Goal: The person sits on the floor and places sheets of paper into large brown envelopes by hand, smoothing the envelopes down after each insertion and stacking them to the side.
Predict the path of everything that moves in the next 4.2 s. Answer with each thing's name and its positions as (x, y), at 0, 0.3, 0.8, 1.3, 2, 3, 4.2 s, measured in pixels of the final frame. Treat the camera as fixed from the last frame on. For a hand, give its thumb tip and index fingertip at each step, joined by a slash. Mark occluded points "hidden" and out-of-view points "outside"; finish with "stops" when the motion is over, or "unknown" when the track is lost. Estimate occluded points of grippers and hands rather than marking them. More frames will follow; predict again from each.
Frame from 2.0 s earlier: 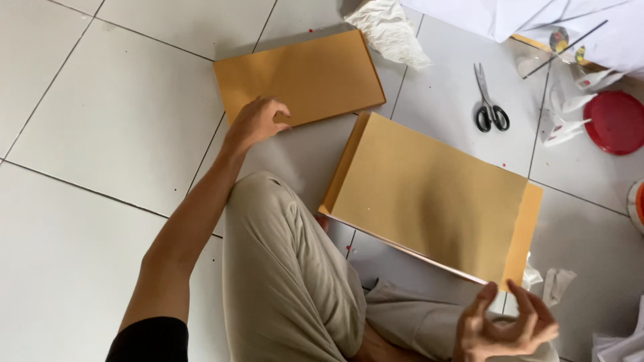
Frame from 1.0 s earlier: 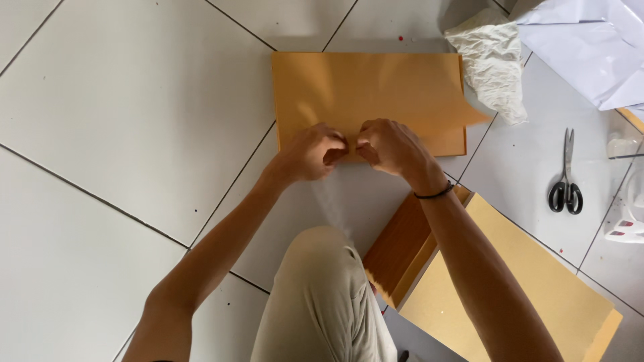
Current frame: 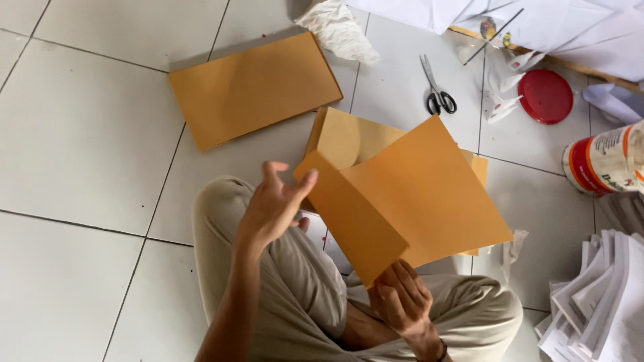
orange-brown cover sheet: (413, 201) (430, 239) (397, 199) (396, 183) (399, 183) stops
left hand: (311, 171)/(291, 174) (328, 194)/(316, 188) (317, 175)/(306, 172) (311, 160)/(307, 163) (317, 157)/(306, 156) stops
right hand: (378, 276)/(382, 293) (368, 279)/(370, 288) (379, 230)/(392, 213) (381, 246)/(398, 199) (391, 239)/(397, 208) (390, 237)/(399, 207) (327, 222)/(330, 205)

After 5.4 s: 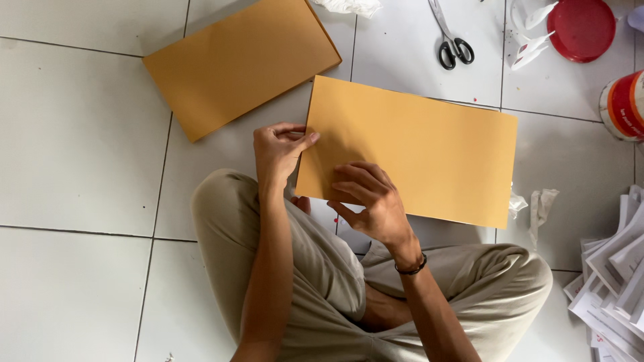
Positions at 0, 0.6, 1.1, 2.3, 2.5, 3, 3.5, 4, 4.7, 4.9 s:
left hand: (318, 135)/(306, 128) (320, 136)/(307, 129) (319, 138)/(305, 125) (358, 137)/(361, 135) (358, 136)/(361, 136) (359, 137)/(364, 138) (357, 137)/(363, 137) (355, 136)/(361, 135) (362, 140)/(366, 126) (378, 155)/(389, 132)
right hand: (330, 199)/(332, 187) (330, 201)/(331, 188) (331, 199)/(332, 188) (435, 220)/(440, 193) (436, 220)/(442, 191) (437, 223)/(443, 192) (439, 221)/(441, 193) (412, 203)/(414, 179) (466, 155)/(496, 130) (467, 162)/(498, 135)

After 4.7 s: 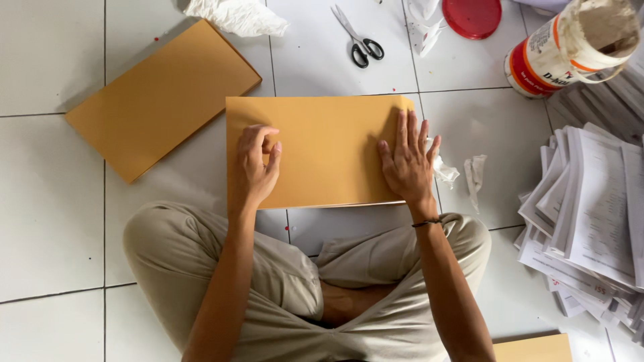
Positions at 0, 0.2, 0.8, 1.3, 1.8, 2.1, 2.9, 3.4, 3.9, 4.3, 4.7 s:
pad of printed forms with tan backing: (598, 201) (598, 201) (598, 201) (592, 204) (584, 229) outside (361, 297) (377, 242) (341, 140) (338, 152) (336, 151)
left hand: (277, 147)/(278, 134) (296, 158)/(303, 135) (467, 213)/(483, 205) (459, 237)/(475, 239) (451, 268)/(463, 273) (457, 266)/(459, 266) (285, 237)/(293, 202) (256, 221)/(225, 191) (286, 138)/(273, 142) (271, 145)/(262, 149) (256, 146)/(250, 151)
right hand: (380, 141)/(401, 113) (383, 147)/(404, 118) (566, 262)/(559, 260) (599, 263)/(585, 267) (591, 271)/(574, 271) outside unknown

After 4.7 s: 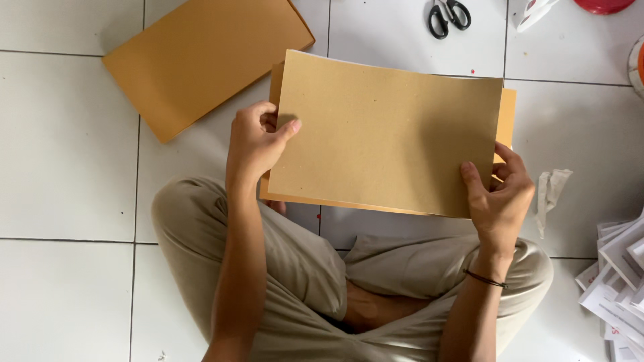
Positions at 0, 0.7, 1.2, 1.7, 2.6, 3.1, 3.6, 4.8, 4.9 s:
pad of printed forms with tan backing: (386, 138) (388, 134) (380, 129) (379, 137) (365, 149) (377, 144) (381, 144) (382, 136) (384, 134)
left hand: (296, 125)/(287, 130) (293, 102)/(267, 51) (305, 81)/(300, 65) (305, 76)/(300, 61) (297, 68)/(293, 66) (280, 126)/(278, 122) (278, 133)/(272, 128) (279, 119)/(276, 114) (281, 115)/(279, 112)
right hand: (467, 165)/(491, 145) (466, 171)/(481, 156) (454, 185)/(480, 166) (300, 221)/(298, 185) (290, 205)/(289, 181) (305, 203)/(292, 184) (311, 197)/(293, 180) (462, 178)/(489, 166) (479, 180)/(502, 174)

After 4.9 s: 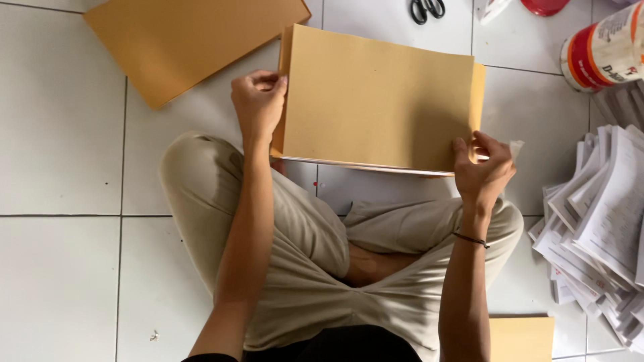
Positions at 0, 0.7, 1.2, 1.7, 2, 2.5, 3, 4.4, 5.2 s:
orange-brown cover sheet: (477, 101) (477, 101) (477, 101) (477, 101) (477, 101) (477, 101) (477, 101) (476, 126) (480, 127)
pad of printed forms with tan backing: (378, 101) (382, 101) (384, 101) (384, 101) (384, 102) (386, 112) (388, 115) (372, 110) (369, 110)
left hand: (283, 78)/(280, 76) (285, 72)/(281, 67) (284, 74)/(281, 68) (285, 75)/(282, 69) (303, 78)/(295, 64) (301, 79)/(298, 71) (297, 76)/(292, 71) (279, 69)/(280, 66) (274, 69)/(276, 71)
right hand: (459, 141)/(478, 134) (435, 171)/(469, 139) (434, 172)/(468, 140) (433, 172)/(468, 140) (444, 175)/(470, 144) (442, 171)/(471, 151) (450, 169)/(478, 143) (482, 175)/(472, 175) (465, 162)/(459, 185)

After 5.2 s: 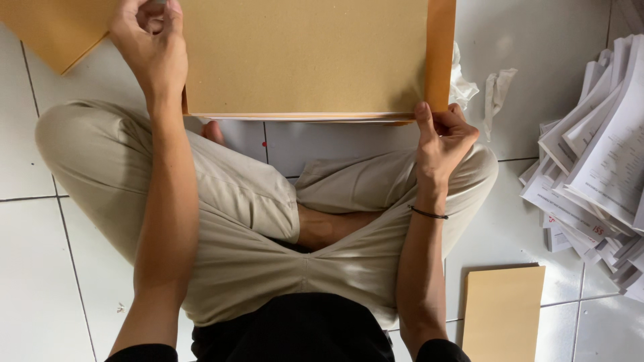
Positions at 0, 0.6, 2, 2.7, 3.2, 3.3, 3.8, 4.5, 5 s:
orange-brown cover sheet: (439, 52) (439, 55) (429, 35) stops
pad of printed forms with tan backing: (306, 46) (307, 48) (308, 49) (299, 41) (275, 41) (272, 42) (296, 45) (299, 48) (301, 50)
left hand: (169, 4)/(170, 6) (168, 6)/(171, 9) (170, 5)/(178, 21) (187, 8)/outside (185, 4)/outside (184, 2)/outside (186, 11)/(184, 28) outside/(146, 29) (178, 1)/(148, 30)
right hand: (421, 102)/(417, 131) (419, 106)/(418, 137) (389, 117)/(419, 95) (197, 127)/(175, 114) (184, 116)/(160, 113) (189, 120)/(148, 102) (361, 130)/(409, 79) (374, 121)/(415, 85) (373, 122)/(413, 88)

